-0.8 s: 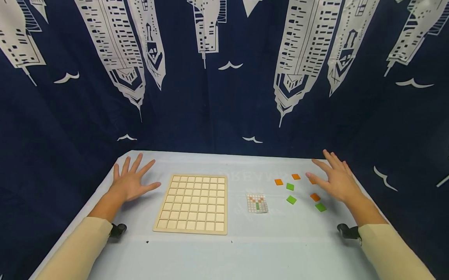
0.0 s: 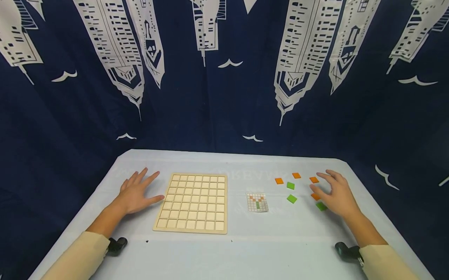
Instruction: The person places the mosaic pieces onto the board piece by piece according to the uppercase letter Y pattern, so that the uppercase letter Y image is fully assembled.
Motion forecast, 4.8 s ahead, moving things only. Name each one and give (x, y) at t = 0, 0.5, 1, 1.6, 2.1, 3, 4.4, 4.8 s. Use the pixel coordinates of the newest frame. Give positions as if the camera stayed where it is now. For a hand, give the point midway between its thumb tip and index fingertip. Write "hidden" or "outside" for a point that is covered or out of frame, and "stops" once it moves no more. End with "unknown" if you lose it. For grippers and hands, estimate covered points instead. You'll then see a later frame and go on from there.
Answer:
left hand: (167, 184) (170, 193) (169, 199) unknown
right hand: (319, 180) (319, 191) (324, 199) (329, 205) (329, 207) stops

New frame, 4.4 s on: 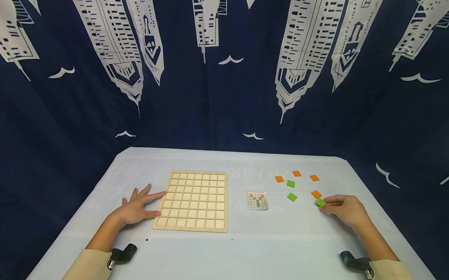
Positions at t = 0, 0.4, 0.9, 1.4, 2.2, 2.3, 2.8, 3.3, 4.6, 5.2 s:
green square mosaic tile: (321, 202) (319, 203) (317, 203) (308, 204) (288, 208) (285, 209) (271, 210) (259, 210) (228, 213) (215, 211)
right hand: (328, 206) (327, 206) (324, 206) (315, 207) (294, 211) (291, 211) (277, 213) (267, 214) (234, 216) (221, 214)

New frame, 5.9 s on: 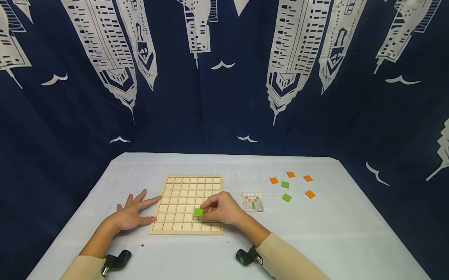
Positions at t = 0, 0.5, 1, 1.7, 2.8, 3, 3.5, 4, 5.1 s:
green square mosaic tile: (199, 212) (193, 214) (188, 215) stops
right hand: (205, 216) (199, 217) (195, 218) (195, 218) (195, 219) (195, 219) (198, 215) (208, 211) (238, 203)

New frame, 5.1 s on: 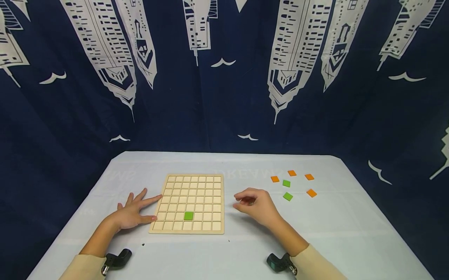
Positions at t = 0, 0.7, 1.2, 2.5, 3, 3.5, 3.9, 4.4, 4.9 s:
right hand: (238, 202) (262, 200) (278, 197) (292, 195) (292, 198) stops

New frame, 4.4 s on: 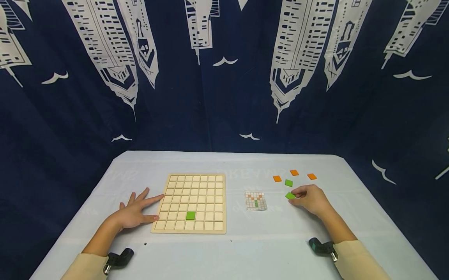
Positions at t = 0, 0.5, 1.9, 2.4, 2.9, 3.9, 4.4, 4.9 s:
green square mosaic tile: (290, 196) (290, 196) (287, 199) (284, 203) (276, 209) (252, 215) (239, 215) (230, 214)
right hand: (296, 198) (296, 199) (292, 202) (288, 205) (280, 211) (258, 219) (245, 219) (235, 218)

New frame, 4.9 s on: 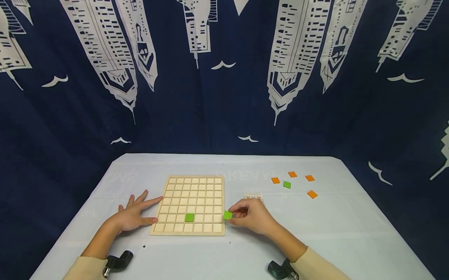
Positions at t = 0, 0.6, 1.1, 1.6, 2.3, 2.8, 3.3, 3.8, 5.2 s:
green square mosaic tile: (228, 215) (217, 211) (208, 210) (200, 209) (193, 208) stops
right hand: (233, 219) (223, 215) (214, 213) (206, 212) (199, 210) stops

